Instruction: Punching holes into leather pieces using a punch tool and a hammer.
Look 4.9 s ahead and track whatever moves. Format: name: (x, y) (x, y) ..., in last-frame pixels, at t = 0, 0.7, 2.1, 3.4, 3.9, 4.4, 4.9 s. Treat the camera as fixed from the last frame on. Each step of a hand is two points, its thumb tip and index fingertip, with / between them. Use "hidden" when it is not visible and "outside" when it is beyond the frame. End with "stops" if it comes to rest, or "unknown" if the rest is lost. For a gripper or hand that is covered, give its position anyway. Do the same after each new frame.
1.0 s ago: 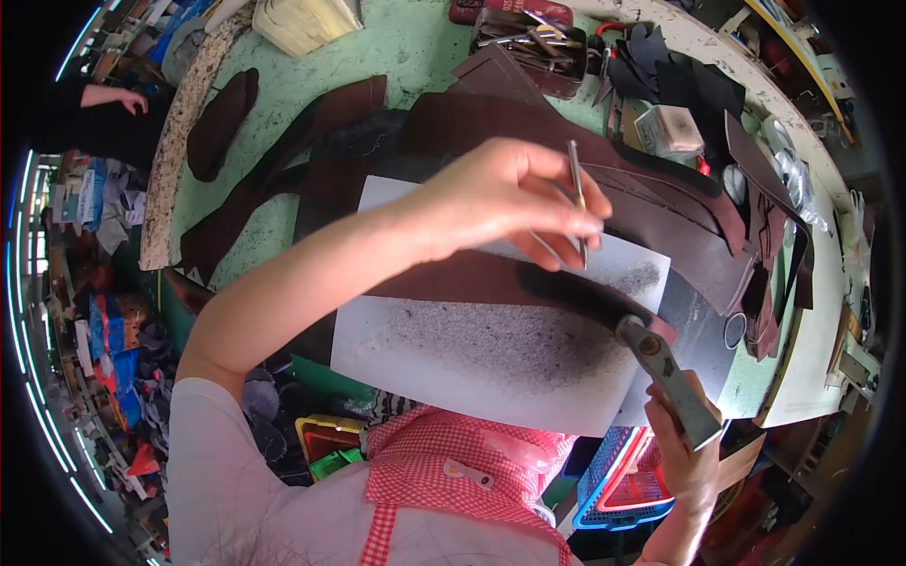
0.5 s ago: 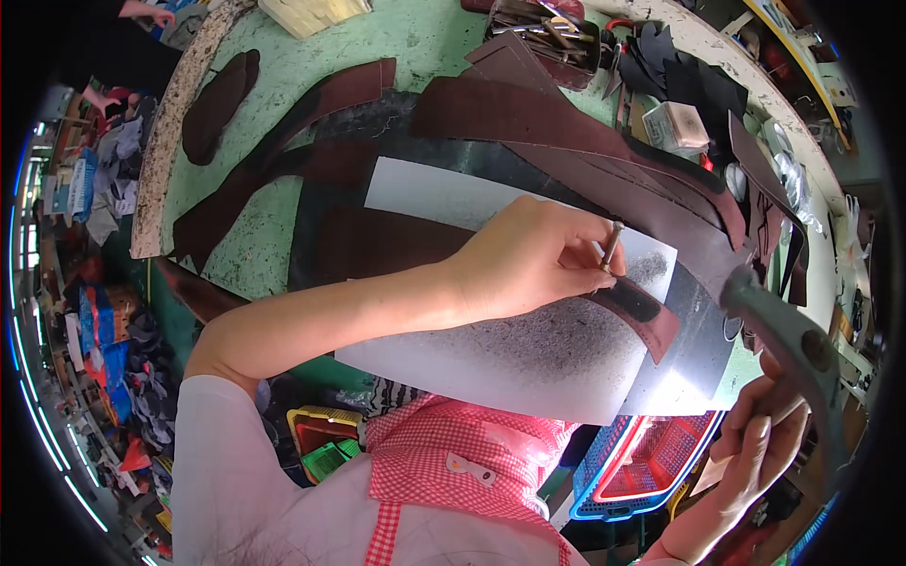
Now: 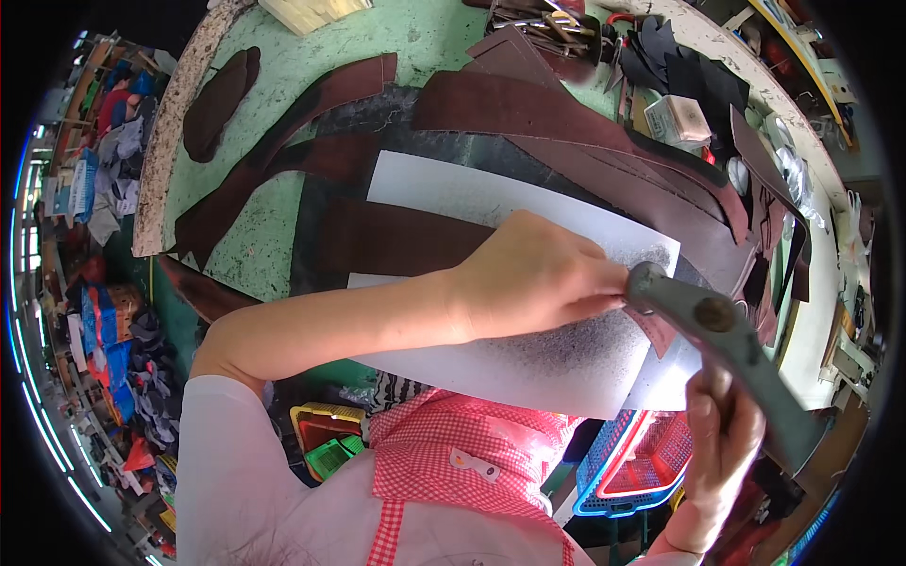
thin metal punch tool: (608, 242) (598, 237) hidden (536, 233) (528, 241) (539, 263) (500, 226)
metal hammer with wooden handle: (718, 347) (794, 321) (702, 307) (727, 283) (789, 290) (758, 306) (789, 299)
left hand: (601, 289)/(608, 278) (594, 267)/(607, 251) (562, 286)/(564, 276) (534, 270)/(539, 252) (523, 276)/(528, 258) (508, 282)/(516, 267) (499, 256)/(507, 248)
right hand: (696, 398)/(726, 341) (747, 401)/(762, 324) (685, 382)/(706, 306) (699, 368)/(696, 316) (725, 425)/(688, 421) (680, 422)/(677, 391) (718, 425)/(711, 397)

